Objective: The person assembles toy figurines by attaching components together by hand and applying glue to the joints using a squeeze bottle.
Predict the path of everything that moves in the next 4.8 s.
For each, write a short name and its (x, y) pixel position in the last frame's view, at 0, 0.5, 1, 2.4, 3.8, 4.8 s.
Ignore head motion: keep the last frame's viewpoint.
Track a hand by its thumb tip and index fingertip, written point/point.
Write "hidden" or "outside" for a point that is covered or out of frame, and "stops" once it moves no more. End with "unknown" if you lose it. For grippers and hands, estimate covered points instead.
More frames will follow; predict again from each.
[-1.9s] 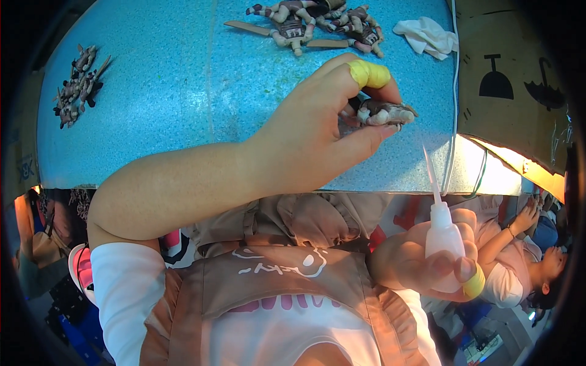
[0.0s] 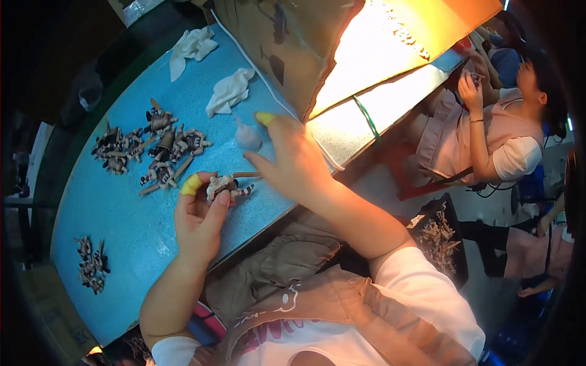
brown and beige toy figurine: (224, 188) (236, 193) (251, 196) (253, 203) (256, 197) (250, 188)
left hand: (224, 196)/(213, 172) (235, 203)/(230, 176) (252, 207)/(249, 181) (251, 220)/(247, 192) (261, 224)/(249, 182) (256, 220)/(239, 166)
right hand: (260, 145)/(263, 128) (317, 81)/(316, 77) (270, 196)/(273, 177) (273, 206)/(263, 191) (264, 232)/(253, 178) (259, 223)/(253, 167)

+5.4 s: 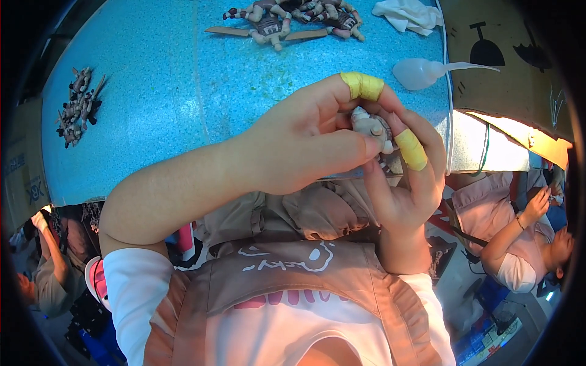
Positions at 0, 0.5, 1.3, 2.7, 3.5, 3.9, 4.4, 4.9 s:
translucent glue squeeze bottle: (418, 73) (418, 73) (417, 74) (432, 86) (480, 206) (429, 245) (421, 237) (481, 207)
brown and beige toy figurine: (375, 133) (374, 128) (298, 83) hidden hidden hidden hidden hidden
brown and beige toy figurine: hidden hidden hidden outside (371, 89) (373, 96) stops
left hand: (375, 148)/(397, 103) (365, 157)/(396, 95) (293, 101)/(307, 60) outside (376, 119)/(379, 77) (375, 123)/(383, 83) stops
right hand: (364, 150)/(392, 115) (425, 159)/(469, 121) (409, 92)/(438, 67) (417, 95)/(426, 78) (488, 217)/(507, 175) (430, 267)/(450, 261) (434, 261)/(444, 250) (505, 240)/(510, 188)

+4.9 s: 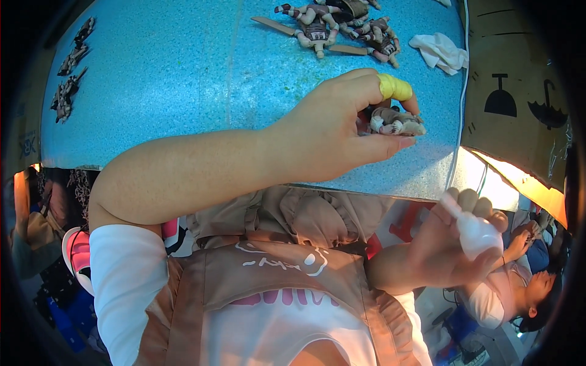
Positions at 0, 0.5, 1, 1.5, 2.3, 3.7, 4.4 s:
translucent glue squeeze bottle: (477, 235) (443, 255) (443, 254) (440, 254) (450, 248) (438, 116) (438, 116)
brown and beige toy figurine: (396, 123) (396, 124) (397, 125) (395, 124) (393, 125) (368, 112) (397, 162)
left hand: (393, 145)/(407, 112) (390, 146)/(408, 113) (392, 146)/(407, 113) (391, 147)/(406, 113) (387, 147)/(402, 114) (366, 128)/(378, 101) (385, 175)/(403, 150)
right hand: (492, 266)/(502, 222) (447, 271)/(470, 263) (453, 275)/(466, 260) (452, 285)/(462, 265) (456, 274)/(468, 256) (496, 143)/(501, 140) (430, 198)/(457, 197)

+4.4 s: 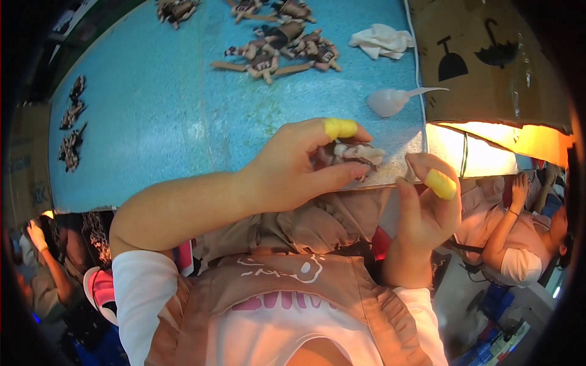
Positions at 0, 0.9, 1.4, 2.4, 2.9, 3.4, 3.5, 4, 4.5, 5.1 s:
brown and beige toy figurine: (357, 155) (351, 155) (360, 159) (350, 165) (363, 150) (363, 152) (363, 153) (362, 166) (367, 167) (364, 158)
small beige figurine part: (409, 172) (377, 156) (383, 166) hidden hidden hidden hidden hidden hidden hidden
left hand: (349, 169)/(360, 142) (352, 170)/(362, 140) (349, 175)/(368, 143) (340, 171)/(361, 144) (357, 175)/(363, 124) (356, 190)/(367, 128) (357, 189)/(369, 127) (350, 201)/(364, 131) (355, 204)/(373, 143) (362, 191)/(369, 134)
right hand: (396, 178)/(421, 169) (369, 169)/(389, 158) (375, 178)/(384, 175) (361, 170)/(370, 159) (348, 184)/(383, 127) (348, 188)/(380, 132) (348, 186)/(379, 131) (373, 161)/(380, 144) (383, 163)/(387, 146) (344, 192)/(379, 135)

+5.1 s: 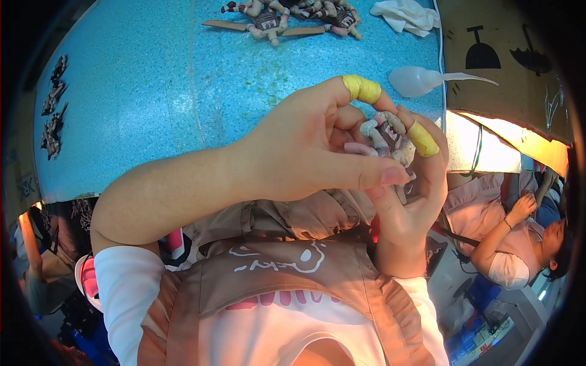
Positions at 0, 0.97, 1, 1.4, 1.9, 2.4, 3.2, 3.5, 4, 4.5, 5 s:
brown and beige toy figurine: (387, 140) (384, 142) (383, 141) (378, 141) (382, 135) (371, 136) (365, 126) (369, 124) (371, 116) (66, 99) (64, 98)
left hand: (385, 179)/(393, 113) (388, 189)/(388, 116) (385, 189)/(387, 112) (382, 187)/(380, 109) (365, 178)/(390, 99) (371, 155)/(389, 83) (352, 151)/(390, 81) (353, 146)/(393, 82) (369, 140)/(394, 74) (76, 80)/(58, 79) outside
right hand: (360, 178)/(405, 116) (355, 185)/(399, 119) (355, 185)/(399, 117) (351, 186)/(397, 115) (380, 173)/(413, 104) (364, 155)/(385, 123) (458, 219)/(477, 117) (442, 217)/(481, 122) (442, 169)/(457, 135) (442, 123)/(462, 103) (399, 86)/(410, 75)

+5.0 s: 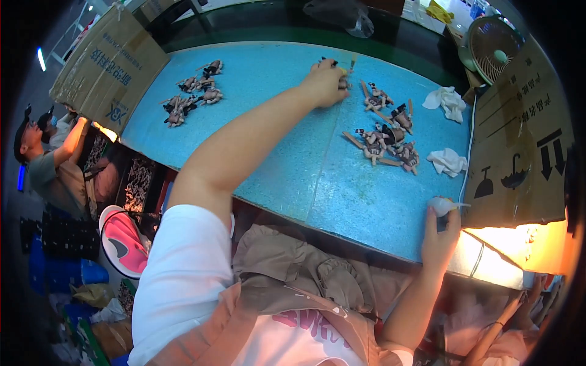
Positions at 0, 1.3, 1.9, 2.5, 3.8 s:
translucent glue squeeze bottle: (441, 206) (460, 232) (448, 225) (453, 238) (431, 263)
brown and beige toy figurine: (342, 82) (360, 155) (406, 199) (411, 208) (410, 211)
left hand: (344, 97)/(341, 77) (360, 172)/(364, 149) (413, 215)/(417, 193) (404, 220)/(409, 199) (408, 225)/(411, 204)
right hand: (432, 209)/(441, 203) (474, 244)/(467, 220) (471, 239)/(461, 222) (482, 257)/(475, 237) (444, 287)/(446, 282)

